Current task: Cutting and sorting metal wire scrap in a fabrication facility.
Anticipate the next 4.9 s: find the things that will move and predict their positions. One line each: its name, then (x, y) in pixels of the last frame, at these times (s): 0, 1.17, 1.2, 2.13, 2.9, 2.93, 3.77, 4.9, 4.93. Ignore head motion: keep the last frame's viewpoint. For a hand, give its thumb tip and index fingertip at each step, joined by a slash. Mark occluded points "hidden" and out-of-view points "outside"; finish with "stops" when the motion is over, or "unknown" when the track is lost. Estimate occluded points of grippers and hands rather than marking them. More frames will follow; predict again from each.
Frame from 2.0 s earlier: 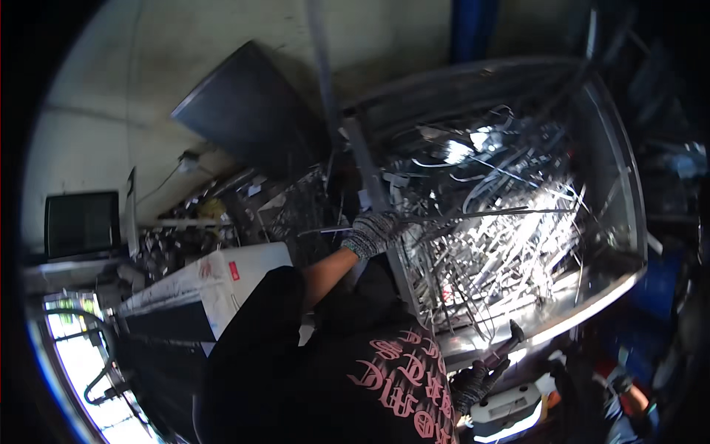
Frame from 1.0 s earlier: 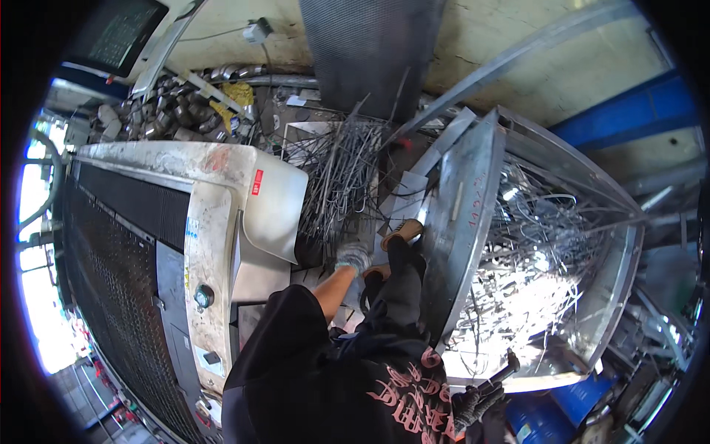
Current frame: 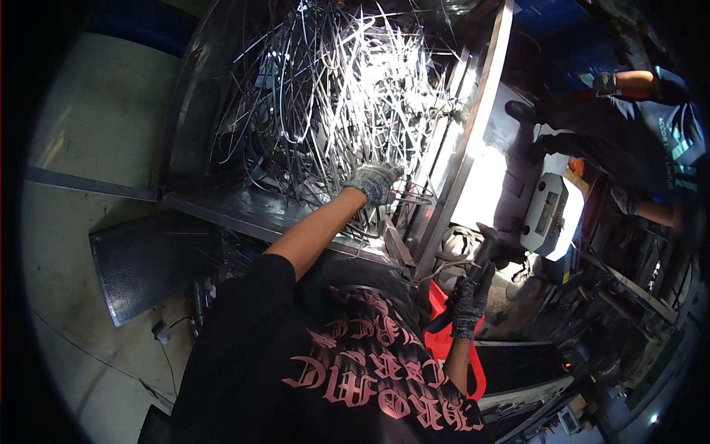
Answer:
black plasma cutting torch: (480, 263) (439, 226) (439, 225) (439, 231) (440, 230) (440, 230) (441, 231) (445, 227) (446, 227)
left hand: (390, 191)/(398, 173) (435, 281)/(436, 245) (434, 281)/(436, 244) (433, 287)/(437, 249) (432, 286)/(436, 249) (432, 285)/(436, 249) (433, 286)/(440, 248) stops
right hand: (466, 282)/(489, 266) (432, 242)/(449, 216) (432, 242)/(449, 216) (433, 247)/(449, 224) (431, 250)/(448, 223) (431, 249)/(449, 223) (435, 247)/(448, 223) (440, 253)/(454, 220) (440, 253)/(455, 219)

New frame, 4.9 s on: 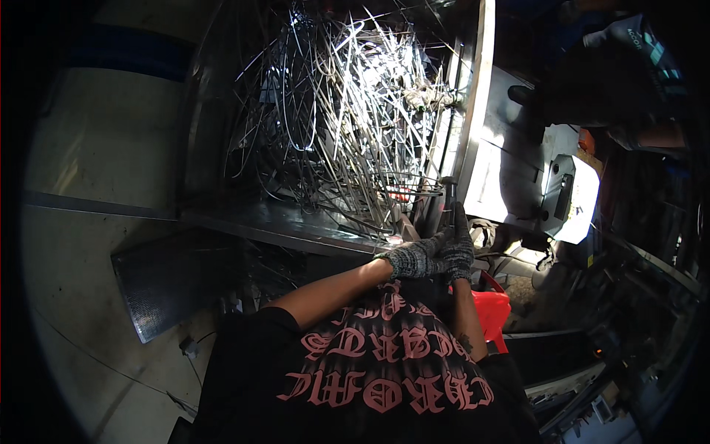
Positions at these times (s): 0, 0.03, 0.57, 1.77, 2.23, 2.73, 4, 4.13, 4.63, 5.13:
black plasma cutting torch: (449, 213) (450, 213) (446, 213) (446, 223) (446, 224) (446, 225) (446, 226) (447, 226) (447, 227) (440, 229)
right hand: (449, 241)/(457, 205) (449, 240)/(458, 204) (447, 236)/(455, 203) (442, 246)/(457, 215) (445, 245)/(457, 215) (444, 248)/(456, 218) (442, 244)/(456, 219) (443, 244)/(456, 219) (445, 245)/(457, 221) (441, 252)/(452, 224)

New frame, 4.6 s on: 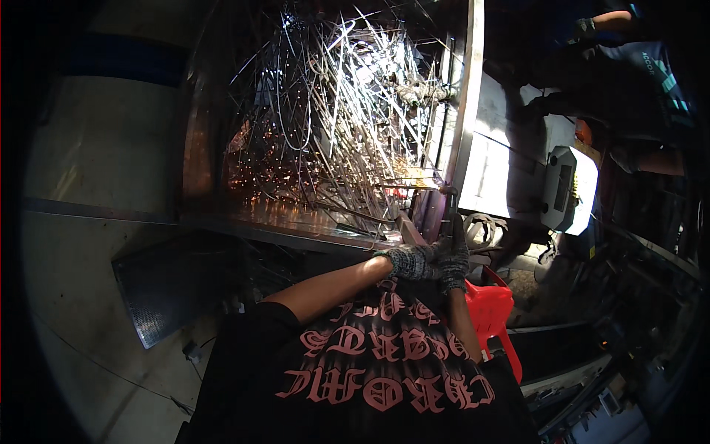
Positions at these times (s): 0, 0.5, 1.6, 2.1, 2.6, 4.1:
black plasma cutting torch: (447, 222) (440, 225) (481, 235) (470, 218) (476, 194) (408, 192)
bunch of cut metal wires: hidden hidden (357, 148) (307, 95) (326, 150) (279, 178)
right hand: (445, 241)/(457, 216) (441, 248)/(452, 220) (469, 249)/(485, 237) (477, 248)/(499, 235) (471, 217)/(497, 186) (416, 225)/(438, 165)

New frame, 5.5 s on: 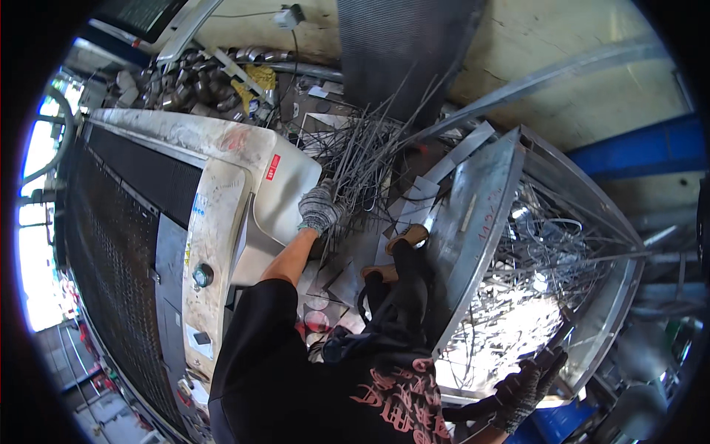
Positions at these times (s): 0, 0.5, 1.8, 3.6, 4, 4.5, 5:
black plasma cutting torch: (540, 363) (527, 353) outside (473, 426) (484, 421) (473, 429) (536, 434)
bunch of cut metal wires: (364, 158) (346, 169) hidden hidden hidden hidden hidden
long thin metal wire: hidden hidden (490, 329) (499, 280) (487, 251) (514, 258) (507, 278)
left hand: (342, 203)/(327, 187) (323, 211)/(317, 196) (484, 336)/(474, 339) (466, 255)/(466, 240) (452, 224)/(453, 210) (499, 254)/(515, 228) (501, 261)/(504, 253)
right hand: (534, 366)/(557, 355) (511, 375)/(540, 362) outside (465, 426)/(473, 433) (476, 421)/(485, 429) (467, 428)/(472, 436) (533, 435)/(536, 437)

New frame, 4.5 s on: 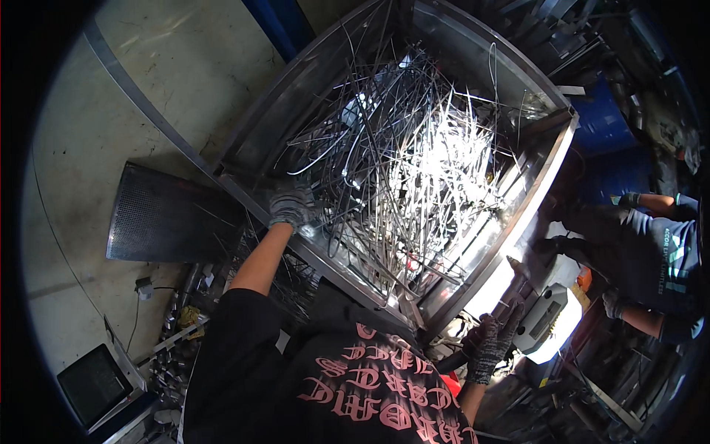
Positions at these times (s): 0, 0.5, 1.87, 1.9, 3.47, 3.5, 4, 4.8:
black plasma cutting torch: (505, 306) (546, 244) (425, 178) (426, 179) (424, 177) (424, 177) (436, 185) (476, 248)
long thin metal wire: (333, 189) (366, 190) (345, 217) (345, 217) (342, 217) (342, 217) (334, 226) (346, 169)
left hand: (317, 210)/(303, 183) (341, 198)/(338, 189) (320, 236)/(317, 230) (321, 236)/(317, 231) (320, 238)/(318, 231) (320, 237)/(317, 231) (319, 234)/(318, 233) (340, 174)/(341, 170)
right hand: (491, 318)/(521, 306) (536, 259)/(562, 237) (422, 186)/(426, 169) (422, 186)/(426, 169) (423, 187)/(426, 170) (422, 186)/(425, 169) (437, 195)/(443, 179) (471, 260)/(489, 241)

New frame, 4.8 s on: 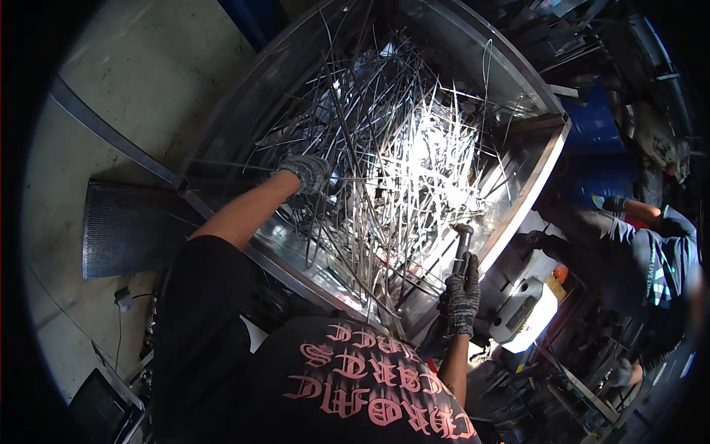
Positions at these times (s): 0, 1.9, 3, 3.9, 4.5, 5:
black plasma cutting torch: (459, 266) (388, 294) (465, 343) (472, 353) (460, 336) (441, 340)
long thin metal wire: (322, 178) (223, 314) hidden hidden hidden hidden
curved dark metal strip: hidden hidden (375, 279) (436, 176) (492, 121) (488, 135)
left hand: (316, 184)/(317, 178) (221, 317)/(217, 322) (384, 287)/(376, 281) (405, 194)/(404, 185) (457, 182)/(441, 171) (434, 184)/(436, 180)
right hand: (454, 279)/(474, 258) (394, 322)/(396, 290) (454, 353)/(479, 345) (460, 357)/(483, 354) (448, 346)/(472, 339) (428, 350)/(451, 341)

